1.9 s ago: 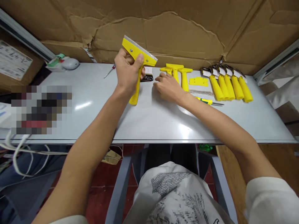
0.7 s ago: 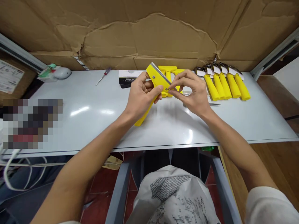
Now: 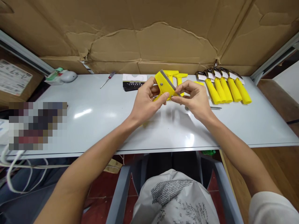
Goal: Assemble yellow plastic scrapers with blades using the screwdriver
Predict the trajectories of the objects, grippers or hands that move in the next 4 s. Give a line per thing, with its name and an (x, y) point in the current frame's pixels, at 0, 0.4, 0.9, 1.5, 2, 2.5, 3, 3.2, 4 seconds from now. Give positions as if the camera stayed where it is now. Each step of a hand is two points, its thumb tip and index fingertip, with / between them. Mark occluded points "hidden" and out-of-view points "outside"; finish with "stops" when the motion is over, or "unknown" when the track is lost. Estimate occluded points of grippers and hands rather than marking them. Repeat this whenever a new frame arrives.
yellow plastic scraper with blade: (164, 88) (163, 90) (160, 101) (158, 109) (158, 107) (155, 105) (157, 106) stops
green and yellow screwdriver: (214, 108) (214, 108) (194, 103) (199, 89) (195, 88) (197, 87) (195, 89) (193, 89) (196, 85)
left hand: (177, 94)/(166, 86) (180, 101)/(168, 88) (172, 102)/(169, 101) (175, 116)/(177, 121) (178, 115)/(176, 121) (179, 113)/(174, 116) (180, 115)/(176, 117) (181, 115)/(177, 116) (179, 116)/(178, 115)
right hand: (168, 100)/(176, 94) (167, 102)/(175, 93) (195, 108)/(190, 100) (197, 83)/(198, 67) (200, 89)/(200, 66) (206, 83)/(201, 58) (204, 86)/(209, 67) (196, 94)/(204, 67) (193, 91)/(217, 67)

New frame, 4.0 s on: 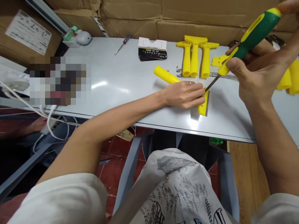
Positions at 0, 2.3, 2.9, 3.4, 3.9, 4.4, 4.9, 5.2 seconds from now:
yellow plastic scraper with blade: (177, 81) (176, 82) (176, 82) (177, 80) (174, 72) (203, 75) (199, 86) (198, 87)
green and yellow screwdriver: (240, 52) (241, 57) (243, 58) (248, 56) (229, 94) (232, 88) (260, 52) (267, 43)
left hand: (198, 97)/(197, 97) (198, 96)/(195, 97) (199, 97)/(195, 98) (201, 98)/(196, 99) (197, 82)/(203, 86) (194, 77)/(208, 75) (196, 86)/(199, 87) (196, 86)/(199, 87)
right hand: (230, 64)/outside (266, 39)/(261, 10) (249, 63)/outside (275, 52)/outside (210, 71)/(220, 82) (222, 62)/(225, 65) (249, 57)/(272, 26) (251, 52)/(277, 25)

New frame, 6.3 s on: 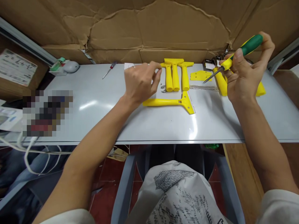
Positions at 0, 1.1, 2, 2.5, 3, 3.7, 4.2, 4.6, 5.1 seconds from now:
yellow plastic scraper with blade: (172, 103) (175, 101) (174, 102) (173, 100) (172, 103) (178, 101) (178, 102) (181, 102) (178, 103)
green and yellow screwdriver: (234, 58) (205, 71) (200, 75) (198, 73) (197, 78) (202, 75) stops
left hand: (156, 71)/(159, 72) (175, 102)/(173, 99) (174, 103)/(175, 100) (174, 103)/(175, 100) (79, 105)/(81, 108) (177, 104)/(172, 97) (178, 105)/(176, 97) (181, 105)/(175, 101) (176, 106)/(175, 100)
right hand: (234, 53)/(259, 39) (203, 78)/(220, 50) (194, 91)/(208, 54) (193, 89)/(207, 52) (189, 90)/(200, 56) (196, 92)/(205, 50) (193, 87)/(206, 50) (190, 84)/(206, 48) (207, 80)/(213, 45)

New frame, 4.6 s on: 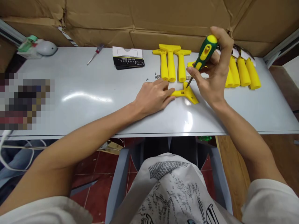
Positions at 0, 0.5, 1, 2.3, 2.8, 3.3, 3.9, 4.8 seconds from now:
yellow plastic scraper with blade: (177, 93) (173, 95) (174, 94) (175, 93) (174, 94) (172, 94) stops
green and yellow screwdriver: (201, 60) (203, 62) (203, 62) hidden (207, 55) (201, 61) (198, 68) (194, 75)
left hand: (177, 97)/(170, 93) (171, 98)/(171, 92) (171, 98)/(171, 91) (173, 96)/(170, 91) (173, 97)/(169, 94) (169, 96)/(170, 91) stops
right hand: (187, 72)/(207, 31) (206, 68)/(215, 28) (203, 70)/(212, 27) unknown

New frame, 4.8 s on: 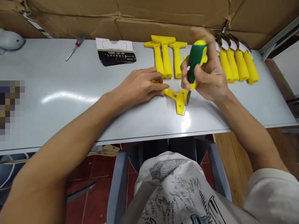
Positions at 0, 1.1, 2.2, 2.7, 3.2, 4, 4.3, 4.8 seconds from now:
yellow plastic scraper with blade: (169, 93) (168, 92) (170, 93) (170, 94) (176, 96) (175, 87) (169, 75) (170, 76)
green and yellow screwdriver: hidden hidden hidden hidden (184, 57) (196, 81) (198, 84) (198, 84)
left hand: (165, 92)/(168, 89) (165, 91)/(166, 89) (166, 93)/(168, 89) (169, 95)/(167, 91) (167, 96)/(166, 98) (169, 92)/(174, 85) (172, 72)/(171, 81) (174, 76)/(170, 85)
right hand: (196, 65)/(189, 39) (207, 55)/(210, 24) (203, 68)/(196, 30) (197, 68)/(199, 34) (208, 61)/(216, 22) unknown

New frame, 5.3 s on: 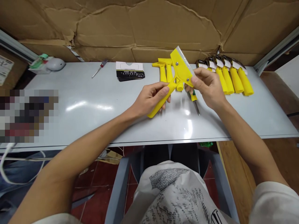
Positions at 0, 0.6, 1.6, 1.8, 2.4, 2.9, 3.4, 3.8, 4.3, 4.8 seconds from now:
yellow plastic scraper with blade: (172, 87) (212, 82) (200, 65) (201, 64) (195, 64) (184, 73) (182, 75) (157, 98) (162, 100) (228, 54)
black and white packaging card: (130, 70) (136, 72) (156, 82) (153, 78) (160, 69) (165, 87) (166, 81) (167, 82) (178, 84) (258, 22)
left hand: (175, 89)/(173, 93) (137, 73)/(134, 67) (157, 72)/(156, 69) (149, 64)/(146, 63) (158, 74)/(150, 67) (166, 90)/(156, 62) (169, 88)/(163, 81) (172, 87)/(161, 84) (179, 101)/(169, 89) (171, 90)/(168, 85)
right hand: (190, 79)/(187, 81) (222, 52)/(214, 67) (227, 46)/(218, 60) (226, 49)/(218, 61) (225, 54)/(217, 70) (204, 62)/(211, 76) (198, 70)/(202, 80) (183, 86)/(177, 94) (174, 97)/(187, 98) (255, 32)/(258, 26)

